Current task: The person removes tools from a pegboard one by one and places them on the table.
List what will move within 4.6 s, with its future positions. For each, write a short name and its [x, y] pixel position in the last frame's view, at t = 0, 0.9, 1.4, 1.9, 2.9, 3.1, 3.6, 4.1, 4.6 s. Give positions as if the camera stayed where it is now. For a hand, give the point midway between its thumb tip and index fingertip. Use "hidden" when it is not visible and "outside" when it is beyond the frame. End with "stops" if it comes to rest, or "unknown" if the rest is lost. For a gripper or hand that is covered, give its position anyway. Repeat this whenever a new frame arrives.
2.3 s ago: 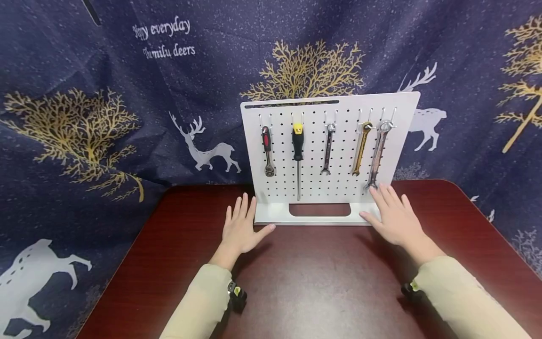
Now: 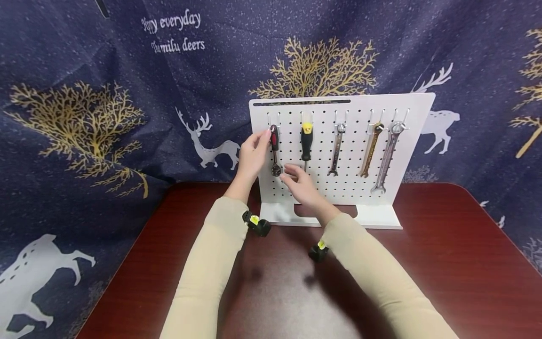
ratchet wrench with red and black handle: [275, 151] [273, 155] [272, 158] [274, 159] [270, 173] [271, 181] [271, 200] [270, 217] [268, 226]
left hand: [268, 130] [272, 131] [273, 135] [272, 135] [267, 149] [268, 156] [270, 177] [269, 195] [267, 204]
right hand: [281, 170] [274, 177] [273, 183] [275, 183] [273, 197] [272, 206] [272, 224] [268, 239] [269, 247]

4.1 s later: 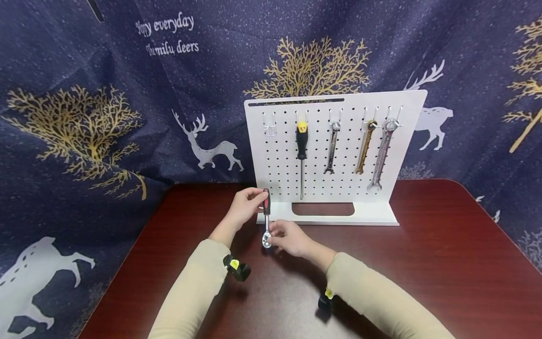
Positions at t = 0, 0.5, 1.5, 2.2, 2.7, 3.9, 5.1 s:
ratchet wrench with red and black handle: [267, 216] [266, 225] [266, 241] [265, 248] stops
left hand: [266, 194] [264, 203] [266, 219] [265, 229] [264, 229] [271, 204] [290, 150]
right hand: [266, 238] [267, 245] [268, 230] [266, 236] [268, 237] [289, 221] [309, 187]

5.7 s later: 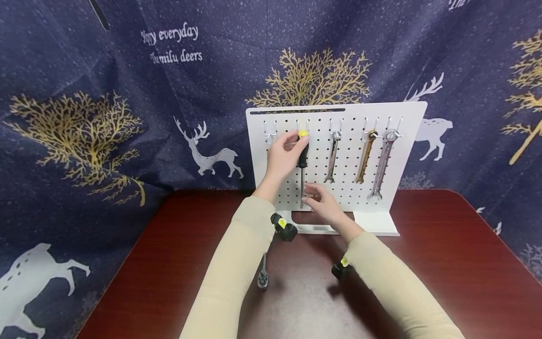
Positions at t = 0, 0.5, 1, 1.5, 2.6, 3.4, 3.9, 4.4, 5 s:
screwdriver with black and yellow handle: [302, 168] [303, 169] [303, 175] [305, 177] [305, 176] [298, 188] [289, 203] [287, 219] [286, 236]
left hand: [301, 134] [304, 134] [304, 137] [306, 137] [306, 136] [296, 149] [287, 165] [286, 182] [286, 195]
right hand: [304, 191] [300, 196] [300, 213] [301, 226] [305, 224] [299, 232] [289, 244] [287, 238] [290, 210]

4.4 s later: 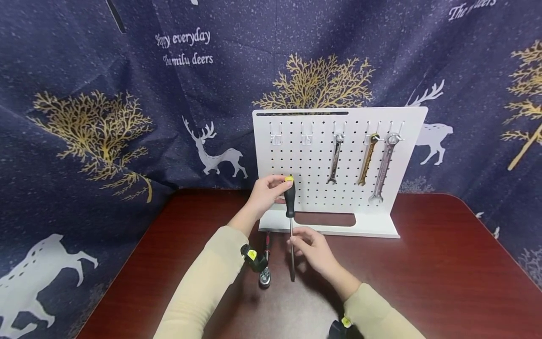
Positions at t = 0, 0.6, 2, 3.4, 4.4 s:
screwdriver with black and yellow handle: [290, 218] [290, 234] [280, 266] [280, 274] [281, 278]
left hand: [290, 182] [289, 195] [274, 224] [275, 230] [293, 200]
right hand: [290, 236] [294, 209] [284, 234] [283, 241] [313, 215]

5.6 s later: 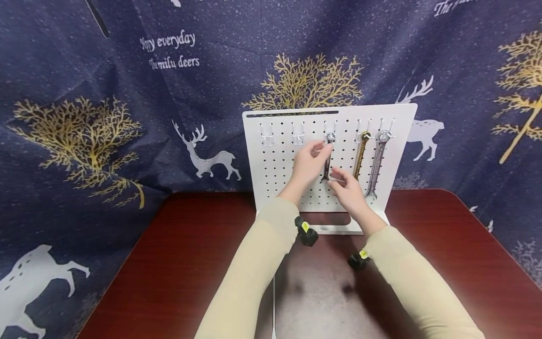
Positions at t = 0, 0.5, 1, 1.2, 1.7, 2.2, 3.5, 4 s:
small silver combination wrench: [328, 159] [326, 160] [330, 164] [330, 165] [332, 170] [336, 172] [326, 183] [318, 195]
left hand: [327, 141] [332, 132] [333, 133] [333, 134] [335, 137] [335, 137] [325, 151] [317, 163]
right hand: [331, 174] [326, 178] [328, 183] [329, 188] [333, 197] [336, 199] [328, 210] [318, 218]

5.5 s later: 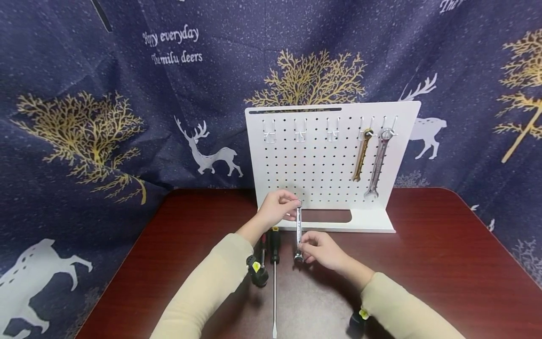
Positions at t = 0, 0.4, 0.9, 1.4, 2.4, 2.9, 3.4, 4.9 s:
small silver combination wrench: [299, 231] [295, 239] [292, 247] [291, 252] [288, 258] stops
left hand: [299, 202] [294, 208] [292, 216] [288, 220] [286, 228] [290, 229] [292, 231] [304, 206]
right hand: [298, 248] [295, 250] [294, 240] [293, 229] [292, 237] [293, 235] [293, 234] [329, 217]

